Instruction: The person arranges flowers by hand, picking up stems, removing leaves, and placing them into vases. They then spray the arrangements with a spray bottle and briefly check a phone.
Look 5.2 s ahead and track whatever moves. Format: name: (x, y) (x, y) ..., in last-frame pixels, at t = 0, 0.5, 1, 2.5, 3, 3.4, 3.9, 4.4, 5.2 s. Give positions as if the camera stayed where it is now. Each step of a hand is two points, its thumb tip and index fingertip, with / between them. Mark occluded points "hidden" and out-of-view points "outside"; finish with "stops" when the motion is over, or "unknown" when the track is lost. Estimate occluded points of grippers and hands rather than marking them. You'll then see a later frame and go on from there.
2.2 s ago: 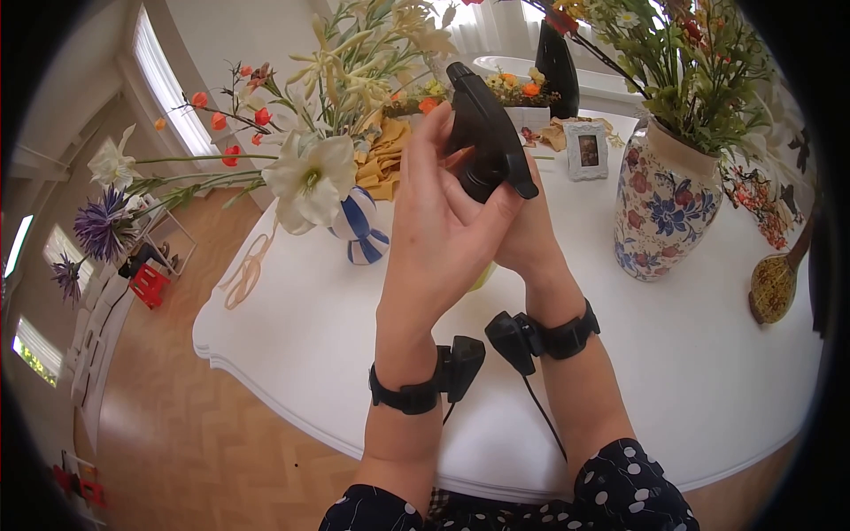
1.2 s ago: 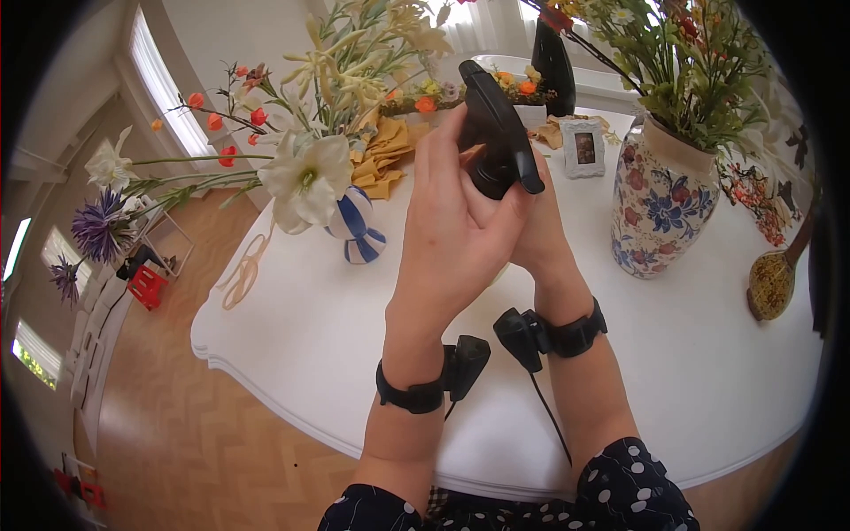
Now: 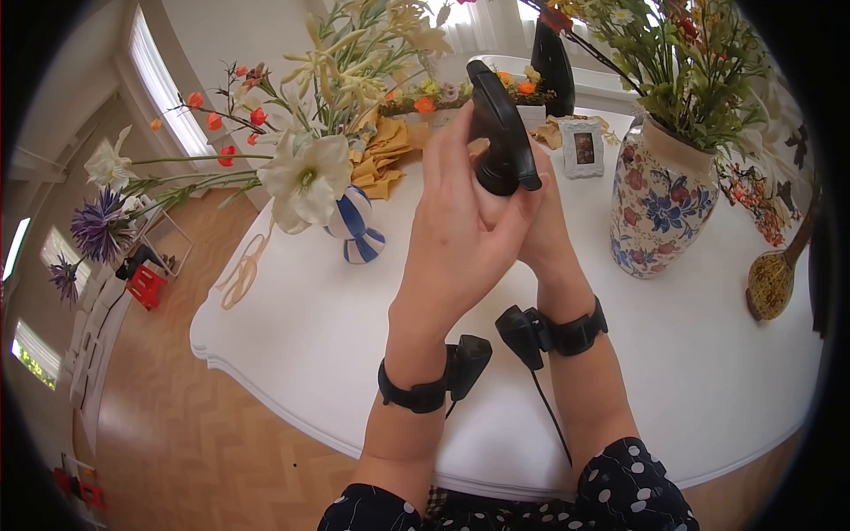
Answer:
green spray bottle with black trigger head: (498, 177) (495, 178) (501, 177) (514, 179) stops
left hand: (532, 190)/(473, 112) (528, 190)/(467, 115) (537, 191)/(475, 110) (434, 184)/(453, 161) (402, 517)/outside outside (468, 511)/(532, 506) (507, 449)/(582, 423) (680, 389)/(699, 317)
right hand: (461, 167)/(471, 138) (458, 168)/(467, 131) (462, 166)/(472, 138) (474, 174)/(496, 127) (472, 169)/(498, 126) (468, 170)/(495, 127) (454, 171)/(478, 128) (466, 176)/(495, 122) (470, 171)/(495, 118)

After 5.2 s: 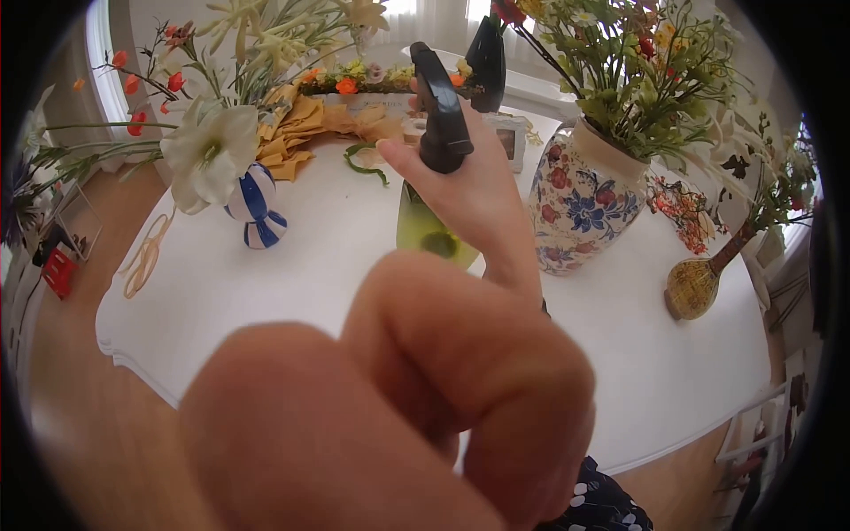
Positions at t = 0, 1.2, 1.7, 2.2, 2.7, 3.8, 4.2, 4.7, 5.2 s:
green spray bottle with black trigger head: (440, 163) (427, 170) (414, 177) (389, 194) (380, 275) (670, 268) (627, 237) (622, 211) (608, 211)
left hand: (669, 424)/(692, 338) (234, 210)/(231, 206) (244, 161)/(224, 141) (259, 175)/(237, 162) (249, 160)/(216, 172) (257, 159)/(228, 161) stops
right hand: (384, 150)/(420, 97) (365, 160)/(389, 101) (350, 170)/(377, 120) (325, 195)/(352, 125) (298, 290)/(303, 162) (630, 262)/(639, 109) (558, 224)/(581, 98) (559, 183)/(578, 91) (543, 187)/(561, 108)

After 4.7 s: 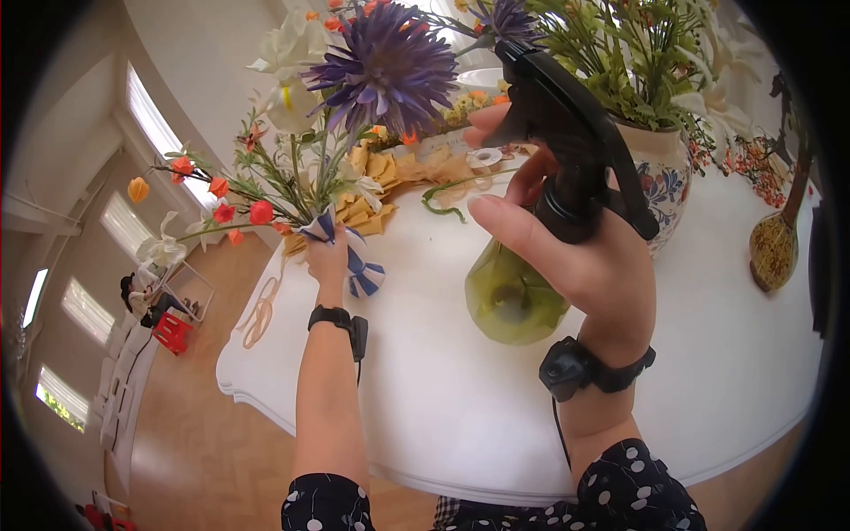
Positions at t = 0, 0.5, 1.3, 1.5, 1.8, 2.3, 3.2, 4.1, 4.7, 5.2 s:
green spray bottle with black trigger head: (564, 215) (557, 219) (561, 223) (562, 229) (562, 229) (556, 227) (520, 262) (496, 283) (453, 309) (407, 287)
right hand: (488, 215)/(491, 129) (487, 220)/(486, 149) (483, 219)/(485, 125) (483, 221)/(487, 109) (480, 221)/(484, 120) (475, 223)/(481, 118) (452, 271)/(446, 122) (420, 302)/(405, 172) (390, 324)/(367, 228) (361, 295)/(351, 237)

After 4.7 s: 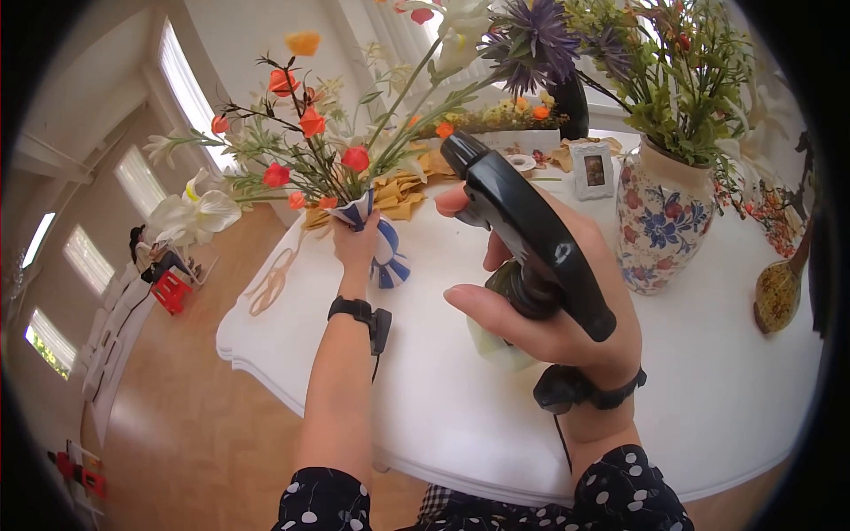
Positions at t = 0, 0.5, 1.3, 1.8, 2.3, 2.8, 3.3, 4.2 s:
green spray bottle with black trigger head: (531, 289) (474, 267) (450, 265) (452, 266) (455, 263) (434, 298) (429, 301) (449, 269)
blue and white striped vase with flowers: (380, 244) (383, 245) (383, 243) (383, 243) (378, 234) (372, 225) (368, 222) (385, 243)
right hand: (466, 297)/(460, 202) (427, 269)/(426, 211) (413, 270)/(416, 214) (418, 267)/(424, 232) (415, 261)/(419, 209) (400, 299)/(390, 242) (390, 308)/(376, 247) (412, 270)/(407, 212)

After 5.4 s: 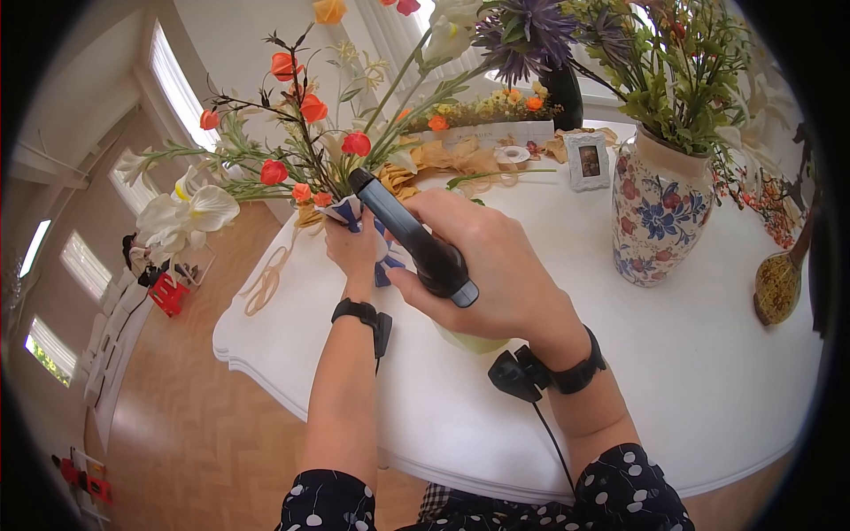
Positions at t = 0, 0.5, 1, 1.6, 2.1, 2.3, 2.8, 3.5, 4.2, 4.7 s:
green spray bottle with black trigger head: (442, 271) (440, 265) (439, 267) (438, 267) (437, 268) (437, 268) (433, 272) (424, 279) (420, 284) (420, 285)
blue and white striped vase with flowers: (377, 239) (377, 238) (376, 239) (376, 240) (376, 241) (376, 242) (376, 245) (372, 242) (367, 227) (366, 225)
right hand: (402, 271)/(398, 219) (401, 268)/(396, 207) (399, 275)/(394, 207) (397, 274)/(392, 206) (397, 275)/(393, 209) (398, 276)/(393, 209) (397, 276)/(392, 214) (396, 287)/(386, 226) (392, 293)/(383, 231) (393, 293)/(384, 232)

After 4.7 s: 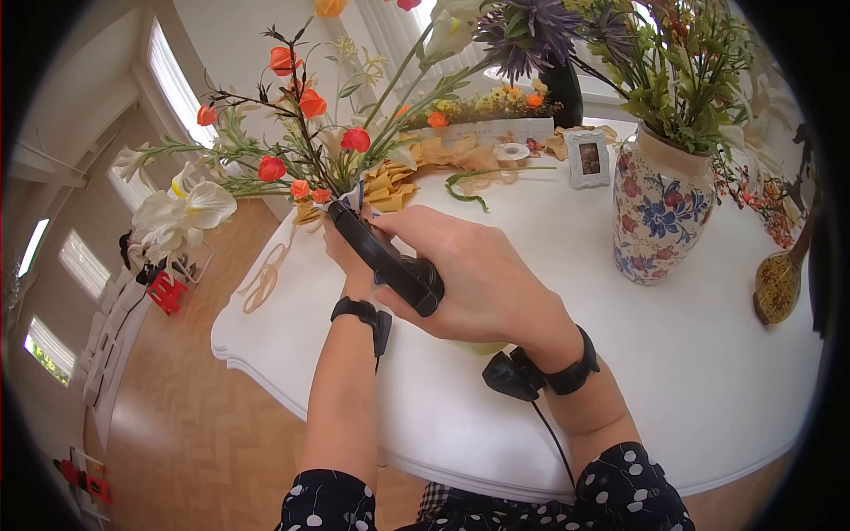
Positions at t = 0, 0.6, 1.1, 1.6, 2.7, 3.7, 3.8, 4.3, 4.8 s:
blue and white striped vase with flowers: (365, 222) (365, 219) (366, 218) (366, 218) (367, 219) (369, 227) (368, 227) (366, 231) (381, 240)

